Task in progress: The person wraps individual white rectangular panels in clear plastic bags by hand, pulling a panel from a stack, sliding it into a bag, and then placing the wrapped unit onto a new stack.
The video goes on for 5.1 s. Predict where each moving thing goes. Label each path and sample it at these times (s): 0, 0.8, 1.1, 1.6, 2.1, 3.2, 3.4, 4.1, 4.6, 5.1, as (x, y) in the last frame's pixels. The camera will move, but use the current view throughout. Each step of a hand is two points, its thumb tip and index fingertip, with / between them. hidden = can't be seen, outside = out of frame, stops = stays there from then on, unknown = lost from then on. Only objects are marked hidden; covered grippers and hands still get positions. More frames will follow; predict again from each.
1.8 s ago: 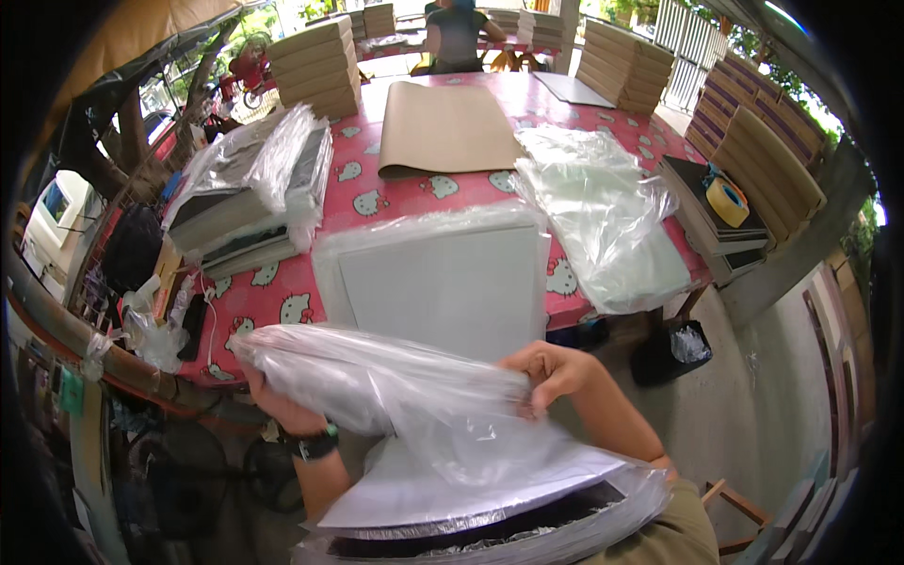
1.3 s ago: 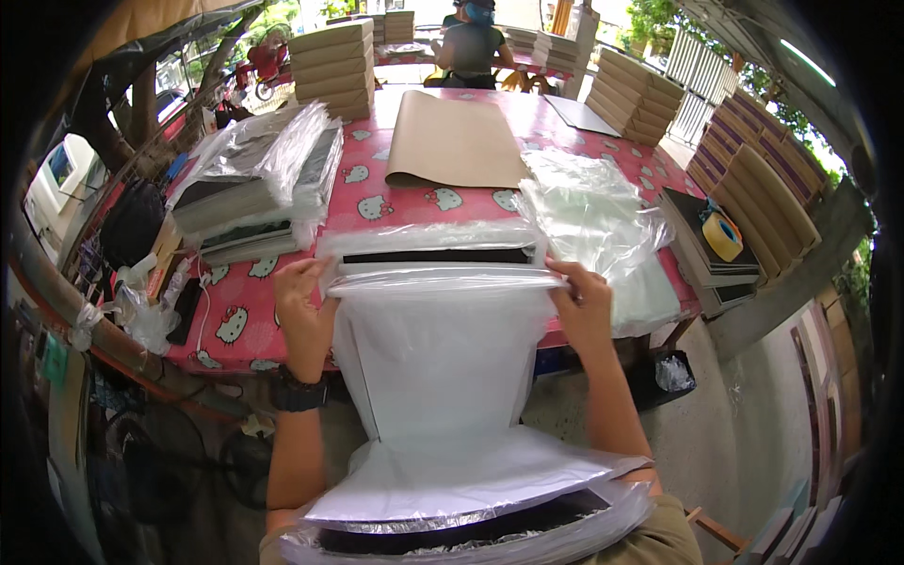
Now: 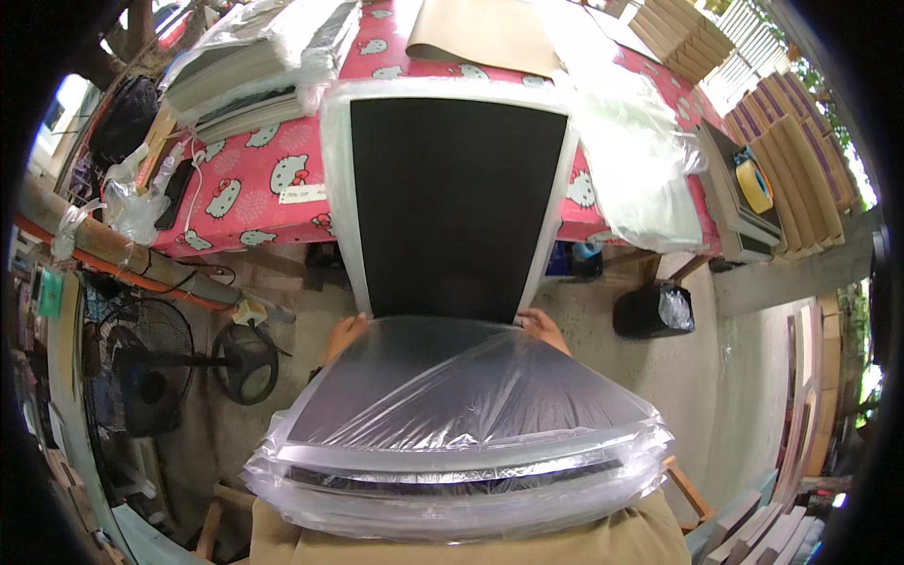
clear plastic bag: hidden hidden (634, 167) (515, 246) (465, 229) (447, 262) (439, 261) (438, 258) (508, 287) (444, 174)
white and black rectangular panel: (452, 205) (452, 205) (452, 205) (452, 205) (452, 205) (452, 205) (452, 205) (452, 205) (452, 205) (445, 236)
left hand: (366, 317)/(365, 328) (367, 331)/(374, 331) (359, 290)/(357, 280) (490, 264)/(495, 234) (318, 210)/(323, 215) (421, 188)/(427, 180) (407, 175)/(423, 186) (458, 306)/(460, 268) (297, 295)/(369, 284) (341, 143)/(327, 106)
right hand: (523, 319)/(522, 312) (514, 324)/(511, 320) (624, 182)/(613, 170) (522, 236)/(532, 223) (584, 233)/(574, 218) (448, 192)/(447, 196) (450, 184)/(457, 190) (442, 236)/(446, 229) (625, 206)/(591, 194) (561, 155)/(558, 117)

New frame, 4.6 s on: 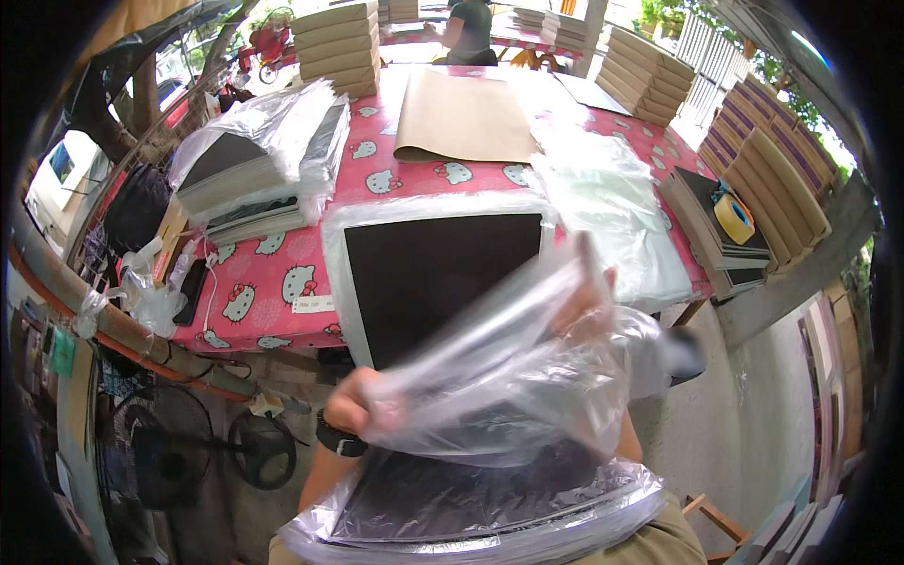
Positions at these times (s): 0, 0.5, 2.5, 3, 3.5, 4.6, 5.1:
clear plastic bag: (508, 381) (450, 285) (563, 445) (501, 463) (479, 457) stops
clear plastic bag: hidden hidden hidden hidden (606, 225) (479, 335) (464, 319)
white and black rectangular panel: (438, 282) (452, 338) (537, 456) (486, 467) (479, 457) stops
left hand: (322, 399)/(385, 388) (350, 261)/(335, 225) (387, 454)/(428, 458) (406, 421)/(411, 423) (409, 415)/(412, 419) (438, 292)/(441, 293) (430, 271)/(435, 273)
right hand: (606, 294)/(574, 290) (547, 251)/(541, 215) (543, 442)/(500, 446) (561, 342)/(563, 340) (606, 279)/(609, 281) (471, 291)/(472, 266) (500, 239)/(497, 250)

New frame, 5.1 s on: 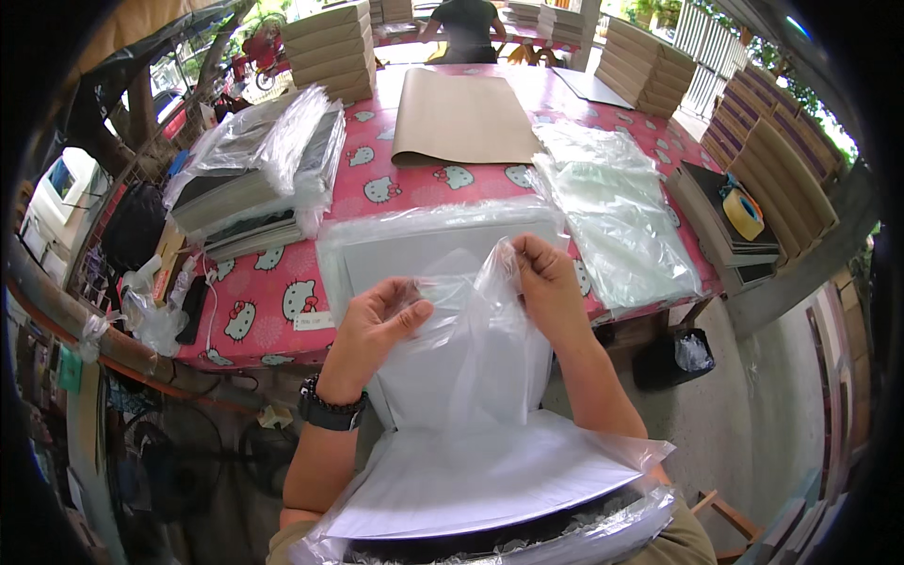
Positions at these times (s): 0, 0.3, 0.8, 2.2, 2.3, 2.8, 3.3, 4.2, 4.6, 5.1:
clear plastic bag: (466, 339) (473, 350) (504, 281) (441, 378) (445, 371) (452, 409) (502, 397) (474, 360) (464, 355) (484, 486)
white and black rectangular panel: (431, 275) (431, 275) (431, 275) (431, 275) (431, 275) (431, 275) (431, 275) (473, 379) (464, 355) (484, 486)
left hand: (428, 292)/(434, 291) (459, 308)/(468, 303) (341, 349)/(345, 337) (419, 303)/(438, 317) (411, 311)/(439, 328) (404, 369)/(397, 358) (318, 390)/(365, 386) (313, 337)/(331, 319) (374, 410)/(381, 414) (362, 436)/(359, 415)
right hand: (502, 252)/(499, 263) (491, 273)/(490, 270) (841, 267)/(851, 261) (462, 300)/(466, 306) (479, 292)/(474, 305) (453, 356)/(459, 360) (585, 396)/(565, 386) (585, 306)/(583, 305) (566, 380)/(561, 375) (562, 409)/(558, 389)

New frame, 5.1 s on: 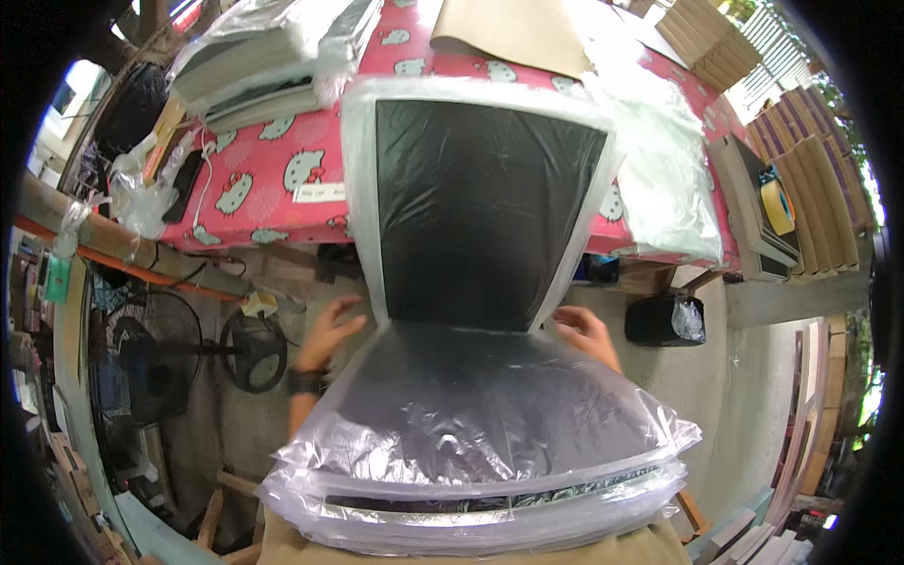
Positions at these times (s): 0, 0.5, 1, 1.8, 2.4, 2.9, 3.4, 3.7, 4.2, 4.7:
clear plastic bag: (473, 403) hidden hidden hidden hidden hidden (510, 291) (512, 262) (475, 244) (461, 269)
white and black rectangular panel: (473, 403) hidden hidden hidden hidden hidden (508, 302) (512, 262) (475, 244) (461, 269)
stack of plastic-wrapped panels: (473, 497) (495, 316) (475, 230) (489, 241) (493, 236) (535, 290) (506, 480) stops
left hand: (351, 329)/(349, 306) (407, 343)/(374, 283) (416, 306)/(400, 275) (368, 142)/(351, 117) (434, 142)/(407, 103) (376, 328)/(377, 226) (361, 322)/(357, 237) (385, 224)/(344, 187) (375, 270)/(372, 270) (389, 325)/(384, 318)
right hand: (569, 335)/(567, 313) (618, 362)/(622, 292) (528, 304)/(548, 266) (606, 185)/(618, 155) (609, 140)/(607, 143) (696, 224)/(687, 241) (658, 224)/(651, 238) (718, 279)/(686, 275) (555, 302)/(560, 284) (532, 336)/(532, 325)

